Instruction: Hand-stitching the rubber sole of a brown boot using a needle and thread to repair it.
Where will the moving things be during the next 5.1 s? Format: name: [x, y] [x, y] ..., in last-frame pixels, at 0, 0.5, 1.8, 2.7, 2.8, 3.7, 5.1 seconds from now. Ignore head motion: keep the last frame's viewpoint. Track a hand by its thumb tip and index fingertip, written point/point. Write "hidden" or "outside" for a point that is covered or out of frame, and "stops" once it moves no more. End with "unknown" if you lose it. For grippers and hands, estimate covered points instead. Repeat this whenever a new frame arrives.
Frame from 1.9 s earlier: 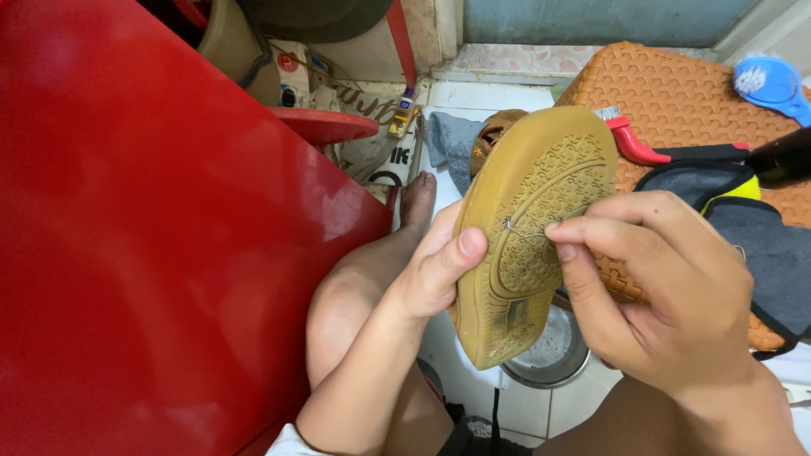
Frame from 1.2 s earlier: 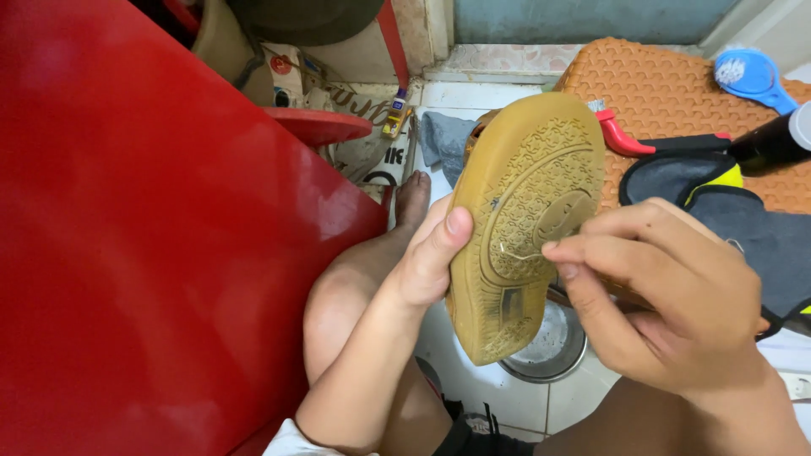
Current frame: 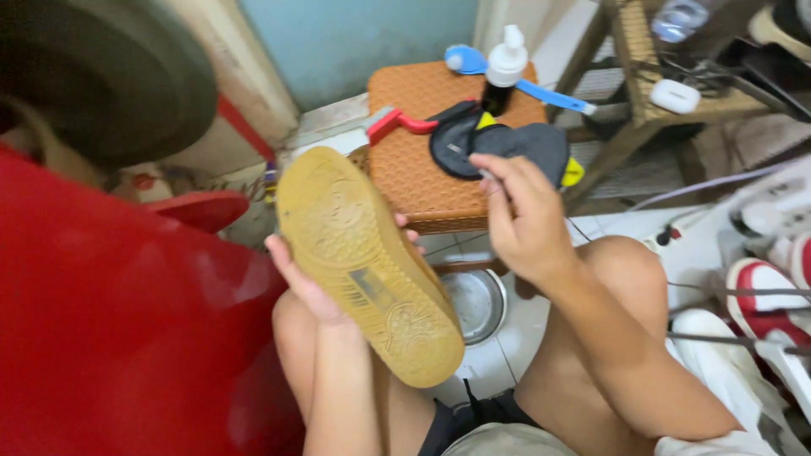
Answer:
brown boot with tan rubber sole: [362, 263] [455, 290] [398, 239] [402, 195] [401, 177] [427, 178] [422, 177]
thin hooked metal needle tool: [504, 185] [545, 243] [491, 292] [440, 125] [423, 104] [456, 153] [454, 152]
left hand: [284, 245]/[353, 188] [419, 225]/[483, 217] [322, 213]/[387, 176] [333, 143]/[406, 126] [332, 131]/[397, 114] [373, 199]/[403, 155] [374, 198]/[402, 148]
right hand: [495, 181]/[471, 160] [550, 258]/[545, 230] [498, 295]/[478, 286] [468, 131]/[453, 126] [453, 108]/[436, 102] [487, 160]/[473, 151] [496, 156]/[468, 149]

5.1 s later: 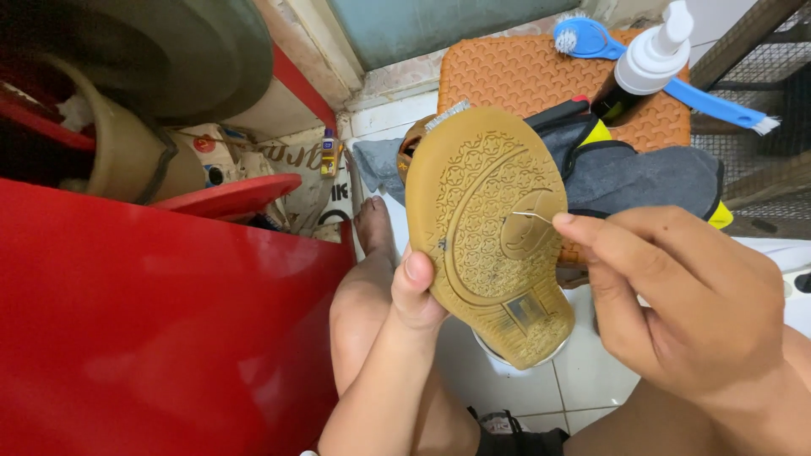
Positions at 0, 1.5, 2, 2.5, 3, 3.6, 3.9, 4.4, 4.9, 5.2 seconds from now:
brown boot with tan rubber sole: [492, 233] [518, 235] stops
thin hooked metal needle tool: [545, 220] [516, 250] [518, 243] [521, 251] [521, 249] [519, 251] [512, 248] [519, 243] [515, 251] [527, 243]
left hand: [424, 260]/[471, 183] [462, 261]/[520, 194] [461, 260]/[514, 191] [462, 263]/[514, 191] [465, 264]/[520, 195] [463, 262]/[517, 195] [461, 262]/[513, 192] [462, 263]/[511, 187] [464, 268]/[509, 188] [468, 268]/[512, 188]
right hand: [610, 237]/[567, 224] [571, 266]/[534, 251] [578, 257]/[539, 240] [581, 266]/[544, 250] [589, 257]/[543, 248] [582, 257]/[540, 251] [559, 267]/[531, 249] [566, 263]/[539, 247] [558, 280]/[529, 255] [571, 270]/[544, 246]

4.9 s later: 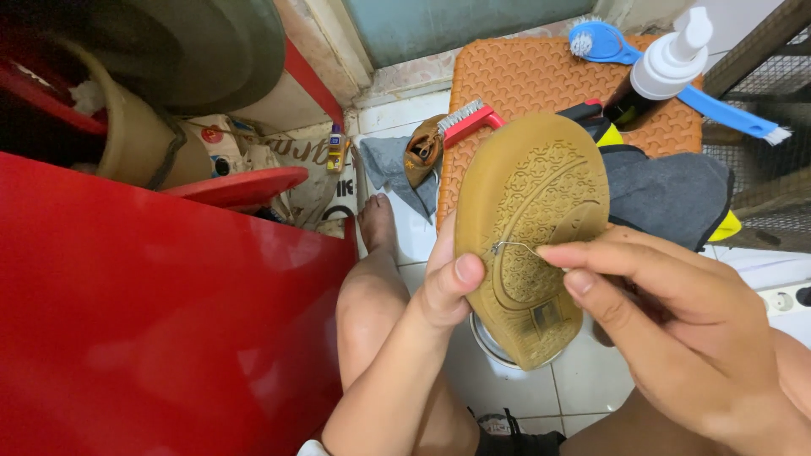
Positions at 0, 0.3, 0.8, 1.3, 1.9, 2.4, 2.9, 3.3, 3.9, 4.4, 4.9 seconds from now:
thin hooked metal needle tool: [531, 250] [543, 242] [538, 254] [542, 246] [539, 256] [533, 247] [523, 255] [541, 248] [533, 244] [513, 265] [528, 248]
left hand: [480, 264]/[525, 187] [484, 264]/[528, 187] [484, 264]/[531, 191] [483, 263]/[528, 189] [485, 267]/[535, 191] [480, 259]/[528, 188] [475, 258]/[506, 176] [485, 259]/[524, 185] [480, 257]/[503, 170] [482, 259]/[518, 183] [476, 253]/[508, 172]
right hand: [573, 280]/[545, 253] [588, 270]/[561, 245] [587, 270]/[559, 255] [588, 265]/[565, 249] [583, 280]/[554, 257] [576, 268]/[559, 248] [551, 302]/[534, 259] [572, 283]/[556, 253] [568, 270]/[554, 249] [548, 299]/[524, 271] [565, 274]/[551, 254]

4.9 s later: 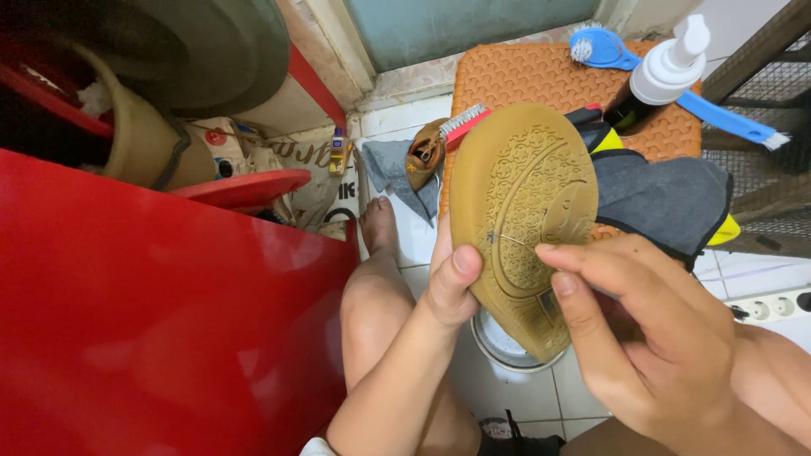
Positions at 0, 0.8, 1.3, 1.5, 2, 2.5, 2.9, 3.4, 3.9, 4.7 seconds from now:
thin hooked metal needle tool: [527, 247] [523, 259] [520, 263] [524, 260] [535, 257] [522, 261] [542, 247] [522, 263] [521, 260] [531, 246]
right hand: [563, 273]/[550, 252] [572, 265]/[546, 261] [561, 275]/[543, 266] [565, 273]/[545, 259] [582, 265]/[561, 255] [562, 272]/[543, 258] [583, 259]/[566, 247] [565, 275]/[544, 261] [559, 287]/[535, 263] [566, 273]/[543, 248]

